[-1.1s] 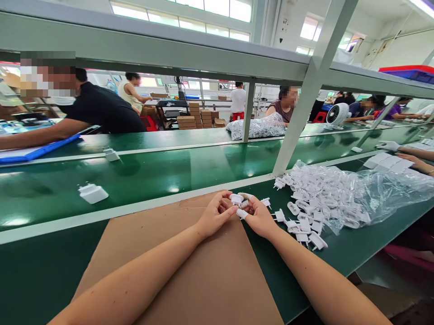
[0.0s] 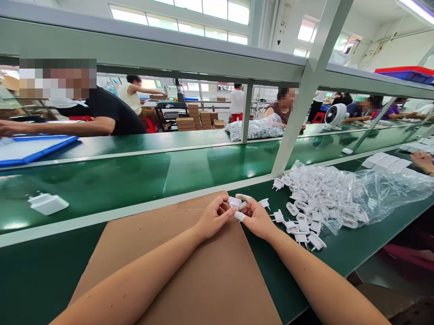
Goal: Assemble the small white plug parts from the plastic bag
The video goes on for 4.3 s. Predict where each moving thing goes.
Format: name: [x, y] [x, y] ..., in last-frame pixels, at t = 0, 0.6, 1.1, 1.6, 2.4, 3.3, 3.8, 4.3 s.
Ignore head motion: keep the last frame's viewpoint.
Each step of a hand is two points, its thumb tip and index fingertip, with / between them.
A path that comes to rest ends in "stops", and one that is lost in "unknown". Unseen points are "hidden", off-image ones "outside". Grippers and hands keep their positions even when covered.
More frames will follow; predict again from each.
right hand: [232, 215]/[235, 197] [231, 215]/[234, 199] [233, 214]/[235, 195] [238, 208]/[239, 194] [238, 207]/[237, 199] [239, 210]/[238, 210] [241, 207]/[239, 208] [242, 206]/[241, 207]

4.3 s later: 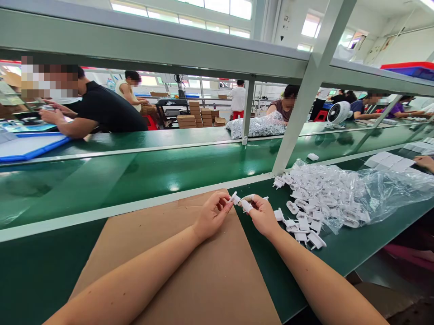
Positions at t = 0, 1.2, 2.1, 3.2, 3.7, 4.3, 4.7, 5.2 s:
white two-pin plug cap: [235, 199] [232, 198] [232, 199] [233, 208] [236, 208] [234, 211] [230, 228] [229, 231]
white charger body: [313, 157] [313, 157] [313, 157] [313, 157] [313, 157] [313, 157] [313, 157] [259, 172]
left hand: [231, 203]/[232, 200] [231, 204]/[232, 201] [230, 202]/[232, 202] [231, 203]/[234, 206] [231, 207]/[234, 202] [226, 199]/[228, 203] [221, 186]/[219, 191] [250, 165]/[239, 163]
right hand: [242, 204]/[240, 205] [236, 205]/[238, 206] [234, 207]/[237, 208] [234, 211]/[234, 202] [235, 207]/[235, 203] [233, 211]/[234, 207] [228, 231]/[228, 225] [232, 233]/[229, 227]

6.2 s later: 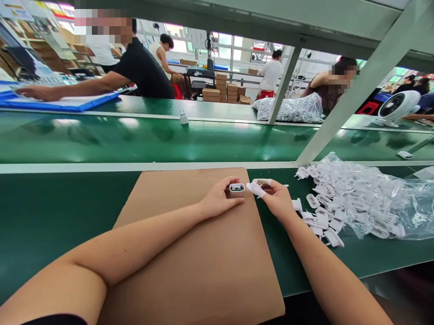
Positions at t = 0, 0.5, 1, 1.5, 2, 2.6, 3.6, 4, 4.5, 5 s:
white two-pin plug cap: [254, 188] [210, 187] [207, 193] [213, 197] [231, 161] [219, 144] stops
white charger body: [237, 188] [228, 194] [221, 196] [217, 198] [230, 166] [216, 151] stops
white two-pin plug cap: hidden hidden hidden hidden [279, 192] [269, 185] [263, 191] [261, 192] stops
left hand: [244, 199]/[241, 182] [247, 203]/[245, 196] [247, 202]/[242, 200] [247, 202]/[242, 200] [234, 168]/[231, 162] [237, 164]/[233, 150] [253, 194]/[258, 184] [255, 196]/[254, 190] [256, 192]/[252, 189] [252, 192]/[250, 192]
right hand: [252, 187]/[253, 182] [249, 189]/[246, 182] [248, 193]/[240, 187] [250, 194]/[244, 191] [275, 187]/[279, 177] [266, 186]/[267, 173] [255, 189]/[257, 184] [252, 191]/[257, 183] [258, 189]/[258, 186] [259, 187]/[260, 184]

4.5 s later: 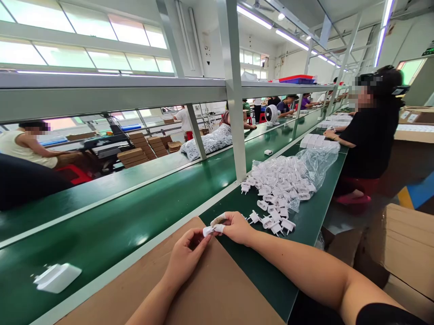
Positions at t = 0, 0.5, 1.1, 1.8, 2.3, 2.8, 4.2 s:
white two-pin plug cap: [208, 231] [211, 234] [207, 231] [214, 237] [218, 238] stops

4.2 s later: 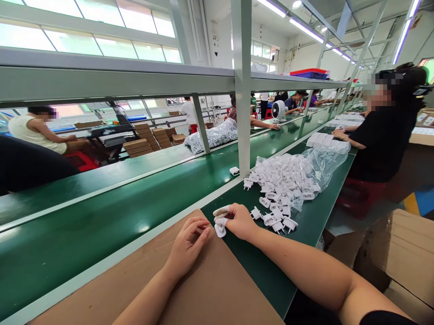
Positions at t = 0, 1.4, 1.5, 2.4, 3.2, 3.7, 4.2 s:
white two-pin plug cap: [220, 230] [218, 229] [217, 232] [209, 250] [208, 223] [203, 236] [201, 241]
white charger body: [234, 171] [234, 171] [234, 171] [198, 190] [206, 241] [208, 239] [205, 243]
left hand: [208, 228]/[211, 226] [209, 229]/[212, 228] [209, 228]/[213, 228] [201, 201]/[199, 187] [204, 237]/[208, 235] [211, 247]/[207, 240] [209, 245]/[204, 244]
right hand: [214, 223]/[213, 217] [213, 224]/[212, 215] [213, 225]/[211, 216] [212, 248]/[210, 244] [208, 222]/[206, 215] [206, 232]/[196, 225] [206, 236]/[195, 237]

